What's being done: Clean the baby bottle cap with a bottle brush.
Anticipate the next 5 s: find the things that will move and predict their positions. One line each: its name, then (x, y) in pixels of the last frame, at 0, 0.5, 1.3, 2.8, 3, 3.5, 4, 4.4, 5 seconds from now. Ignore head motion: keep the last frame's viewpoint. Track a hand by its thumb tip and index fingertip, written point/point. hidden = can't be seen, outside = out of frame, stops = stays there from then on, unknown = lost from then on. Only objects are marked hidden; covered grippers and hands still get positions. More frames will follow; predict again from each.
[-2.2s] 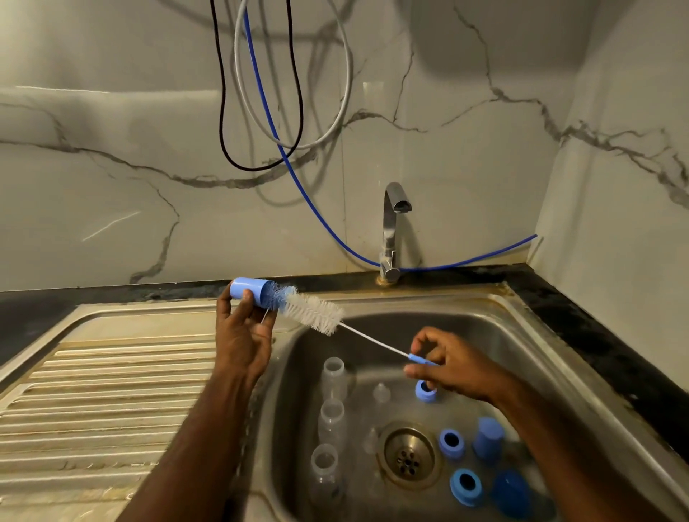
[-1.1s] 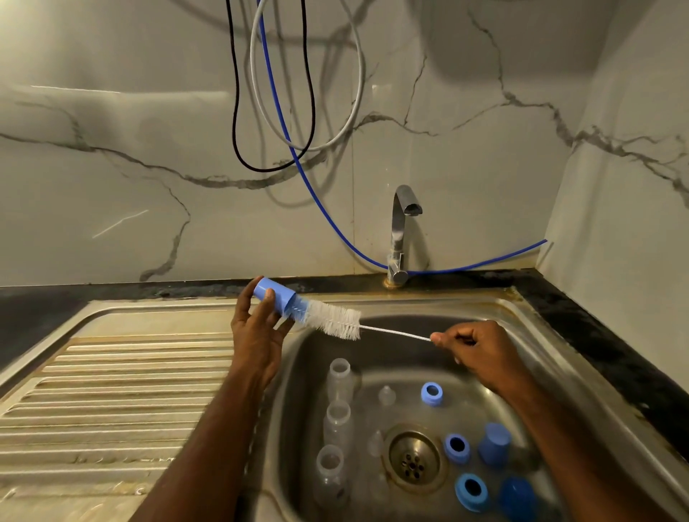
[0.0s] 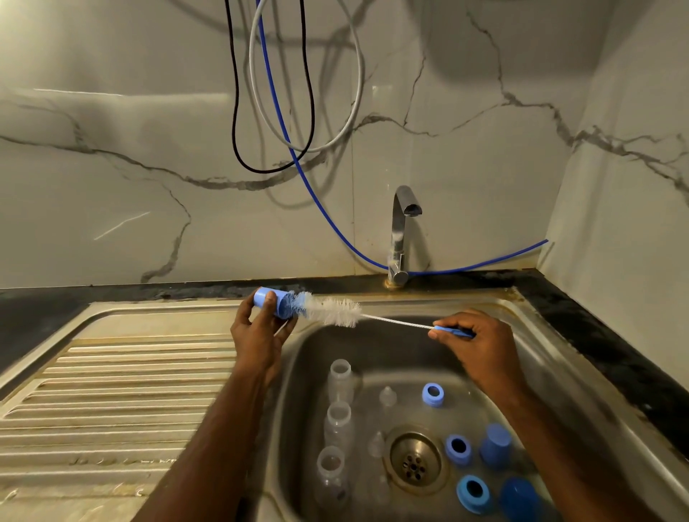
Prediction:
blue and white bottle brush: (349, 313) (361, 310) (360, 309) (343, 295) (340, 316) (348, 302) (342, 301) (342, 292) (350, 304)
light blue bottle cap: (273, 301) (269, 300) (262, 296) (329, 321) (307, 319) (330, 317) (330, 324) (335, 320) (336, 326)
left hand: (274, 299)/(268, 291) (271, 299)/(265, 291) (269, 297)/(254, 289) (327, 326)/(321, 315) (306, 322)/(300, 311) (326, 323)/(321, 308) (333, 315)/(336, 316) (328, 317)/(334, 315) (350, 334)/(334, 307)
right hand: (431, 337)/(435, 326) (441, 332)/(446, 323) (440, 332)/(443, 326) (415, 344)/(410, 360) (417, 354)/(423, 376) (416, 348)/(427, 373) (409, 348)/(420, 374) (406, 341)/(415, 367) (418, 347)/(429, 373)

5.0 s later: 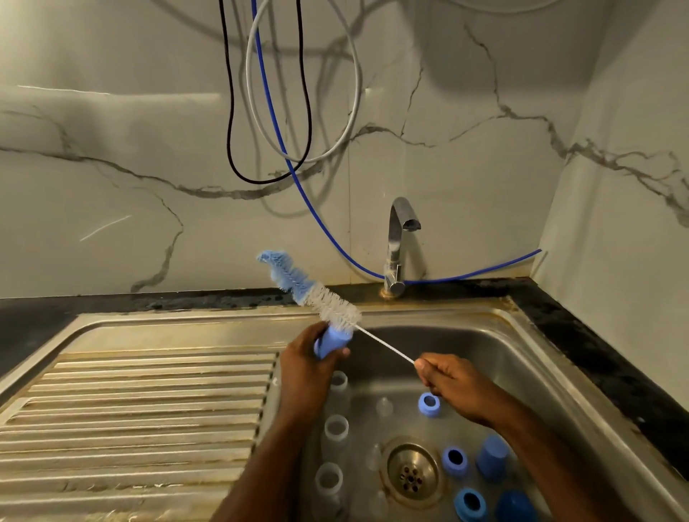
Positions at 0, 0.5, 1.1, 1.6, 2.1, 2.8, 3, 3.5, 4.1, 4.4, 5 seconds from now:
light blue bottle cap: (334, 340) (336, 335) (340, 339) (324, 337) (324, 327) (324, 335) (340, 335) (328, 338) (341, 333) (333, 328) (336, 329)
left hand: (348, 348)/(331, 321) (349, 345)/(333, 322) (353, 349)/(337, 323) (342, 339)/(324, 317) (320, 327)/(328, 317) (331, 329)/(317, 328) (346, 332)/(333, 330) (324, 334)/(329, 323) (331, 331)/(341, 330) (320, 328)/(336, 322) (322, 330)/(336, 321)
right hand: (416, 361)/(427, 387) (424, 344)/(436, 372) (410, 356)/(427, 382) (422, 350)/(439, 377) (419, 352)/(437, 380) (425, 356)/(444, 384) (411, 353)/(426, 380) (422, 357)/(439, 383) (401, 354)/(409, 382) (409, 356)/(416, 385) (417, 354)/(427, 384)

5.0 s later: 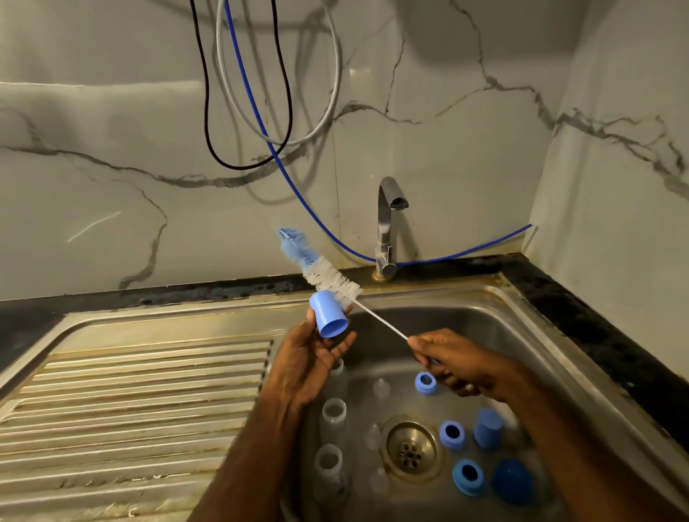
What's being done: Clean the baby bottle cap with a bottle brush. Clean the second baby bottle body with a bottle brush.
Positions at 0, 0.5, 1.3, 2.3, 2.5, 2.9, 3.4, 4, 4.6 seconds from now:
blue and white bottle brush: (349, 293) (392, 307) (415, 288) (362, 331) (364, 327) (361, 307) (361, 294) (360, 317) (362, 323)
light blue bottle cap: (328, 313) (364, 326) (469, 371) (469, 379) stops
clear baby bottle body: (334, 421) (334, 421) (334, 421) (331, 418) (330, 418) (351, 383) (288, 331) (252, 322) (252, 331)
left hand: (314, 315)/(329, 306) (362, 330)/(361, 318) (469, 381)/(460, 360) (346, 425)/(342, 380) (341, 434)/(348, 392) (358, 386)/(344, 359) (284, 303)/(282, 299) (267, 338)/(252, 300) (265, 343)/(250, 305)
right hand: (410, 334)/(422, 363) (473, 346)/(473, 363) (479, 325)/(478, 322) (434, 355)/(437, 360) (436, 353)/(440, 360) (437, 345)/(434, 349) (438, 338)/(434, 340) (444, 336)/(438, 331) (449, 336)/(443, 332)

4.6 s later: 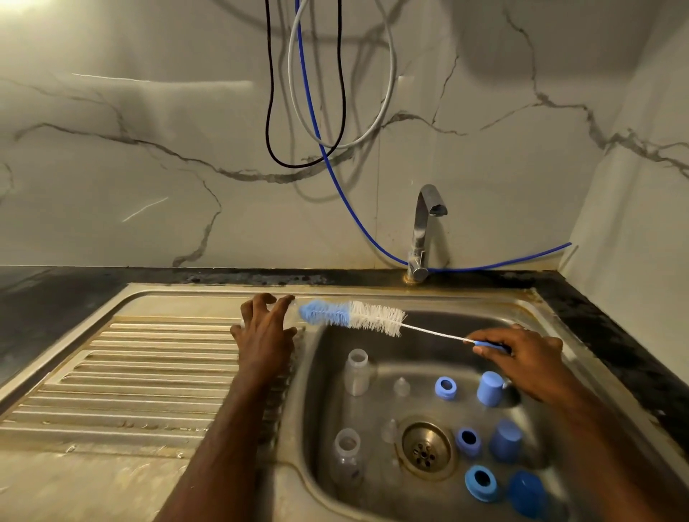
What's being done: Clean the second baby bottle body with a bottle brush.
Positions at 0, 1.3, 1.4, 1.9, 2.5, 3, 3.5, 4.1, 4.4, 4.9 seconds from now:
blue and white bottle brush: (390, 321) (391, 313) (401, 311) (387, 313) (410, 311) (397, 313) (402, 311) (395, 311) (395, 314) (408, 314)
clear baby bottle body: (287, 316) (319, 312) (313, 310) (318, 316) (309, 306) (319, 311) (316, 310) (319, 300) (311, 310) (305, 316)
left hand: (298, 328)/(288, 292) (327, 315)/(315, 296) (320, 312)/(307, 293) (311, 299)/(316, 303) (282, 289)/(299, 307) (296, 288)/(307, 319) (291, 288)/(302, 318) (308, 297)/(307, 288) (287, 287)/(299, 311) (282, 282)/(292, 318)
right hand: (474, 342)/(469, 338) (472, 337)/(470, 335) (481, 333)/(479, 331) (465, 337)/(463, 336) (486, 335)/(485, 329) (476, 336)/(473, 332) (476, 339)/(474, 335) (470, 339)/(471, 337) (471, 338)/(470, 333) (483, 333)/(483, 328)

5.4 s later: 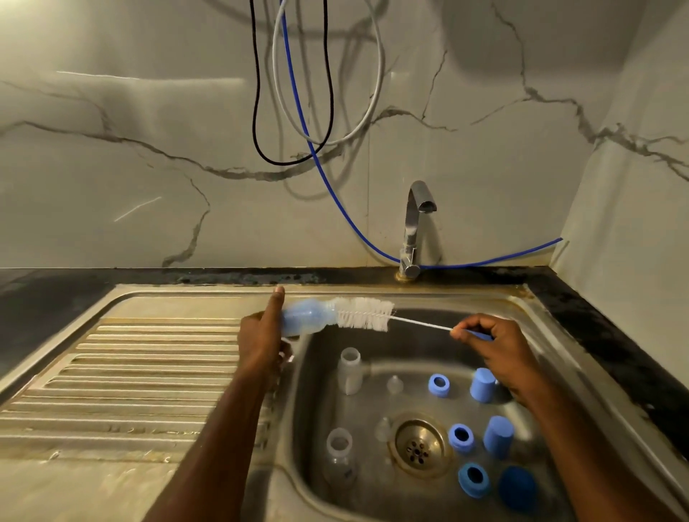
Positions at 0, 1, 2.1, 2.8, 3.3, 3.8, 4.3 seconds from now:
blue and white bottle brush: (379, 315) (378, 309) (379, 319) (362, 322) (364, 311) (366, 340) (361, 310)
clear baby bottle body: (305, 317) (303, 315) (283, 306) (293, 310) (286, 309) (297, 322) (292, 299)
left hand: (285, 292)/(293, 310) (280, 289)/(296, 314) (256, 290)/(273, 296) (264, 289)/(285, 295) (265, 288)/(278, 297) (277, 300)/(289, 287) (275, 304)/(270, 282)
right hand: (454, 336)/(454, 333) (453, 336)/(452, 333) (463, 330)/(477, 335) (451, 334)/(447, 324) (453, 327)/(455, 317) (448, 332)/(460, 341) (438, 336)/(451, 363)

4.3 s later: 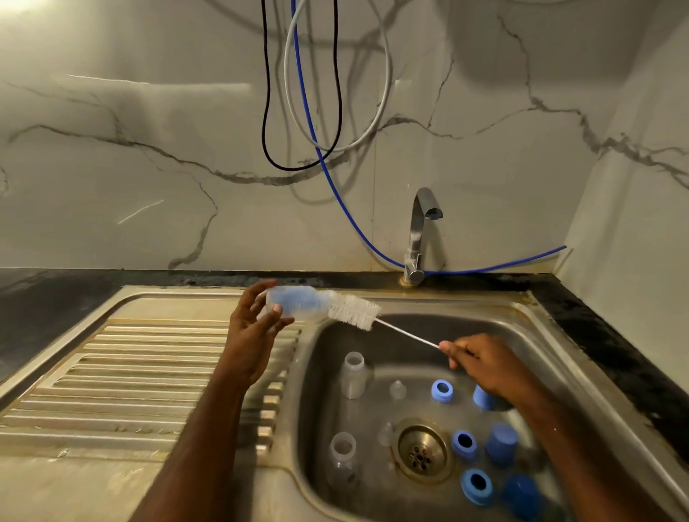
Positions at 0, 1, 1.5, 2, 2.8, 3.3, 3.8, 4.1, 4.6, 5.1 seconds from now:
blue and white bottle brush: (366, 314) (390, 296) (363, 303) (376, 308) (379, 305) (386, 304) (366, 297) (380, 299) (382, 306) (366, 299)
clear baby bottle body: (298, 302) (298, 310) (337, 317) (327, 321) (327, 324) (332, 324) (353, 335) (328, 322) (338, 329) (356, 337)
left hand: (282, 307)/(276, 286) (312, 319)/(288, 301) (346, 318)/(334, 312) (322, 305)/(328, 319) (337, 317)/(323, 314) (327, 307)/(339, 317) (360, 327)/(359, 325) (323, 310)/(334, 314) (349, 322)/(348, 321) (360, 317)/(363, 325)
right hand: (442, 342)/(455, 368) (457, 348)/(452, 357) (429, 346)/(427, 349) (442, 349)/(435, 344) (451, 338)/(447, 329) (455, 339)/(452, 332) (432, 337)/(430, 329) (449, 336)/(445, 329) (446, 345)/(440, 342) (424, 339)/(419, 339)

